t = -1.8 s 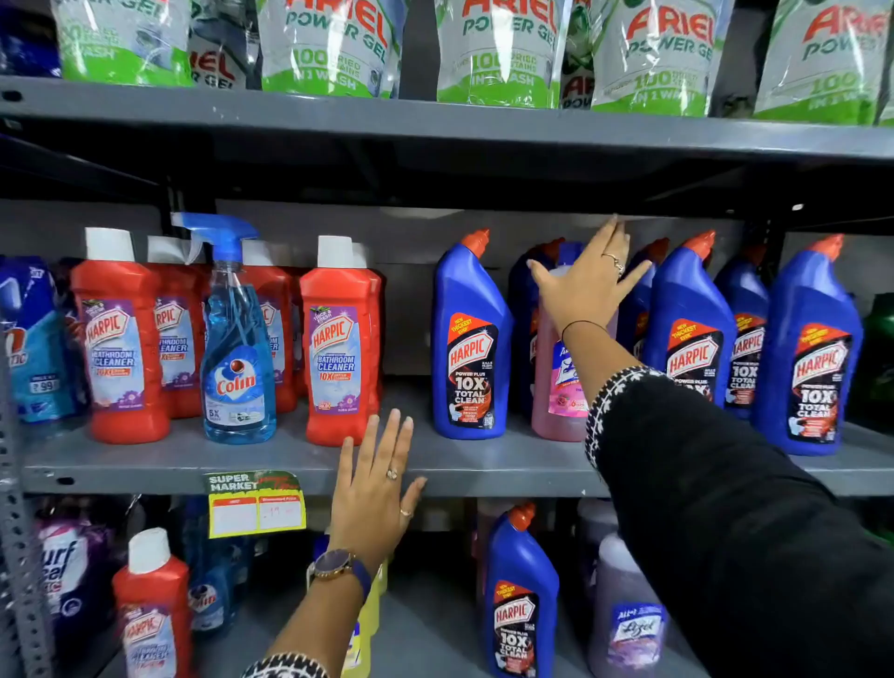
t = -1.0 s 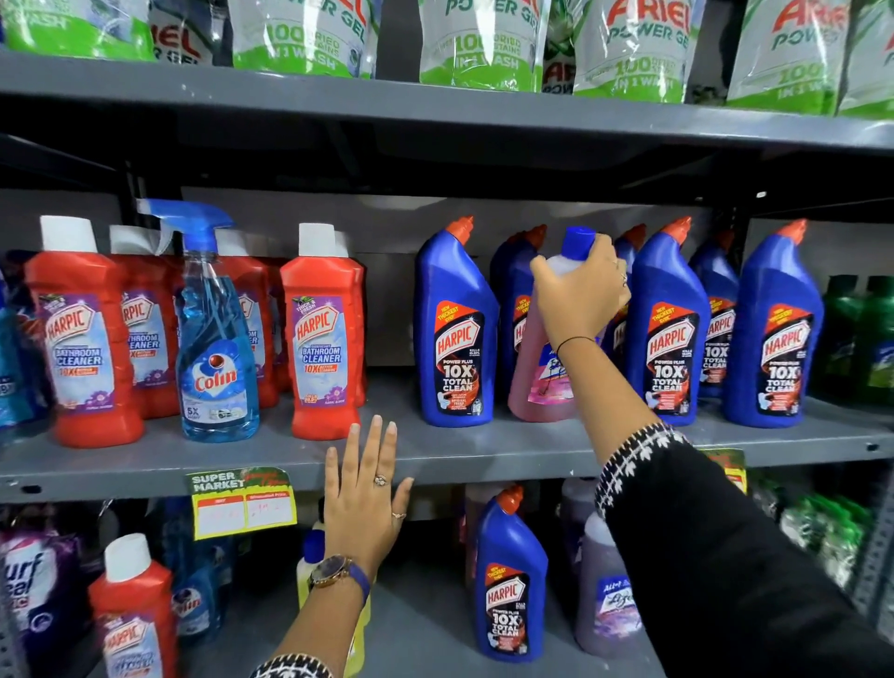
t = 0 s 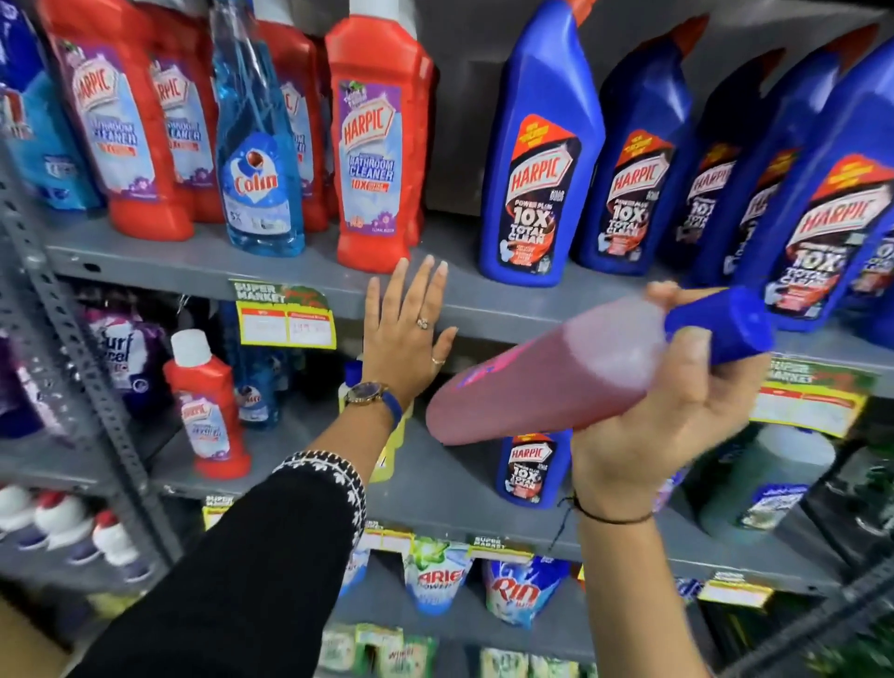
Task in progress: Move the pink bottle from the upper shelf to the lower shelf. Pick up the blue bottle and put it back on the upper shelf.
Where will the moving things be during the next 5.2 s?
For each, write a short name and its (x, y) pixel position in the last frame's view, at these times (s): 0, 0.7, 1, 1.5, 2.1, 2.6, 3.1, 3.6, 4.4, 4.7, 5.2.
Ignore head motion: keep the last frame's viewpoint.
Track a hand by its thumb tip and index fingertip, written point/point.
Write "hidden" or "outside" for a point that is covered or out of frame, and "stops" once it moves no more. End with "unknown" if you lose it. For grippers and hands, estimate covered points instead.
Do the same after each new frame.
pink Lizol bottle: (580, 375) (450, 439) (444, 430) (433, 430) (451, 431) stops
blue Harpic bottle: (532, 459) (532, 459) (532, 459) (532, 459) (530, 434) (524, 443) (595, 385) (739, 176) (661, 166) (673, 160) (680, 168)
right hand: (670, 323)/(670, 295) (469, 385)/(478, 380) (461, 369)/(475, 382) (440, 369)/(458, 372) (519, 357)/(587, 369) (531, 389)/(553, 408) (645, 293)/(673, 309) outside (606, 146)/(744, 78) (589, 219)/(751, 164) (597, 225)/(746, 174)

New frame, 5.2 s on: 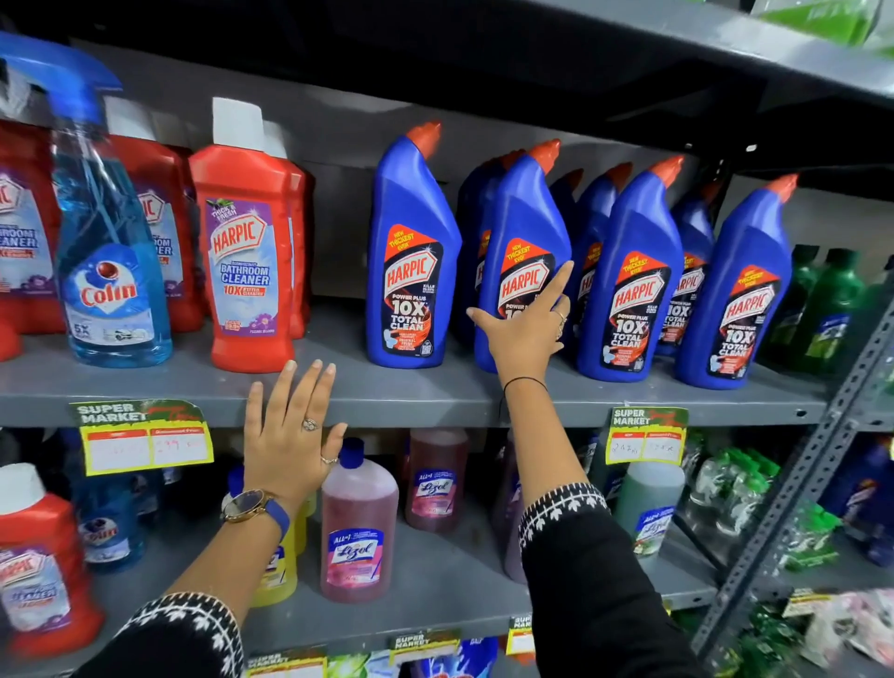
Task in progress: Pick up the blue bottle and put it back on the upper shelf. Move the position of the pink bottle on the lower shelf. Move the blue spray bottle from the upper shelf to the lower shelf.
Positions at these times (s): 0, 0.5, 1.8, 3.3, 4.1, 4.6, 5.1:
pink Lizol bottle: (358, 526) (358, 526) (419, 506) (442, 499) (429, 513) stops
blue Colin spray bottle: (108, 231) (108, 231) (108, 231) (108, 231) (108, 231) (104, 220) (90, 211)
left hand: (339, 405)/(324, 358) (339, 405)/(324, 357) (338, 410)/(329, 361) (308, 424)/(308, 362) outside outside outside
right hand: (467, 309)/(570, 265) (399, 437)/(474, 401) (396, 491)/(459, 462) (404, 515)/(454, 472) outside (11, 261)/(143, 248) (29, 282)/(128, 248)

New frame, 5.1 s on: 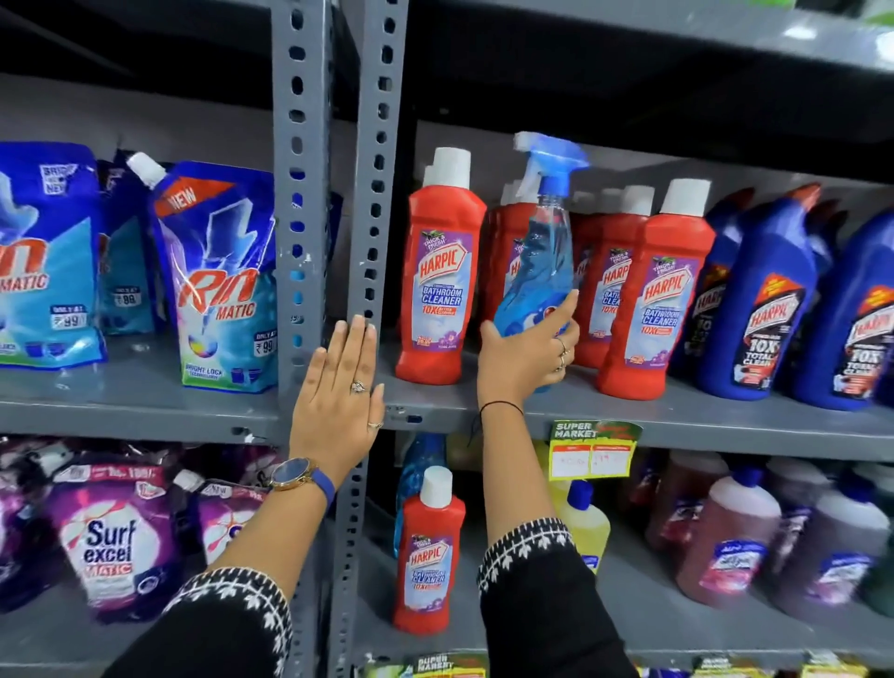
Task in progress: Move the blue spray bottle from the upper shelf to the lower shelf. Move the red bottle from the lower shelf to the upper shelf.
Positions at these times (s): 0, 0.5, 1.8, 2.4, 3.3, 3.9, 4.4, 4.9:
blue Colin spray bottle: (536, 266) (524, 271) (496, 533) (491, 536) (494, 549) stops
red Harpic bottle: (427, 554) (427, 554) (427, 554) (427, 554) (429, 536) (422, 543) (462, 465) (542, 268)
right hand: (486, 321)/(573, 296) (461, 322)/(559, 283) (447, 583)/(510, 526) (455, 582)/(511, 528) (385, 553)/(462, 525) (378, 564)/(450, 520) (394, 486)/(487, 433) (476, 267)/(597, 253)

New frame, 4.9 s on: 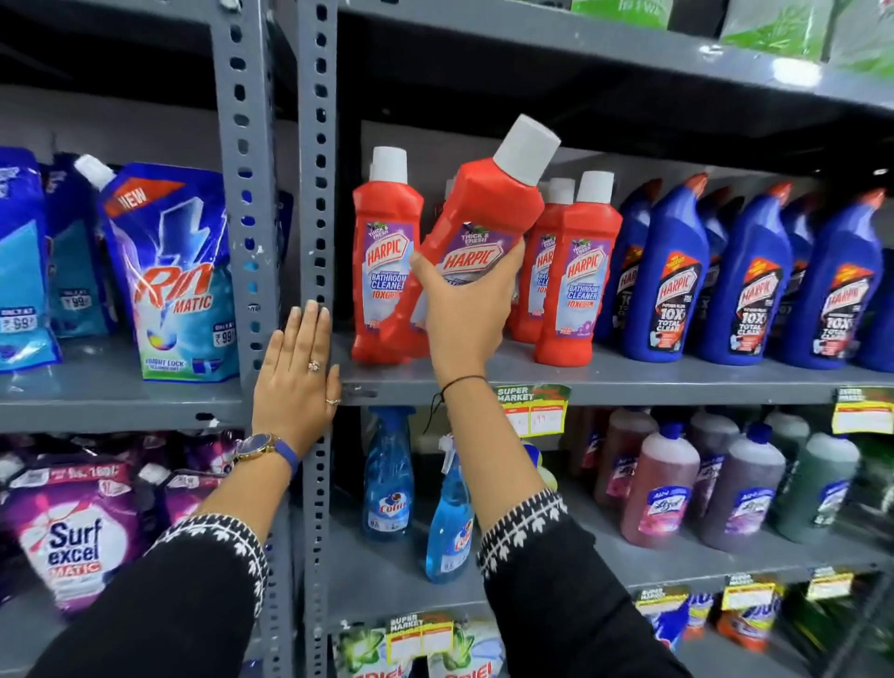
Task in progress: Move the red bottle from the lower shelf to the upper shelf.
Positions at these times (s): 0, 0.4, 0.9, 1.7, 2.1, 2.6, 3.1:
blue Colin spray bottle: (451, 517) (451, 517) (451, 517) (451, 517) (446, 500) (436, 507) (383, 510)
red Harpic bottle: (468, 249) (475, 253) (479, 263) stops
right hand: (412, 250)/(517, 235) (438, 262)/(525, 229) (447, 314)/(520, 280) (429, 332)/(468, 292) (432, 478)/(467, 449) (424, 487)/(453, 460) (366, 496)/(401, 478)

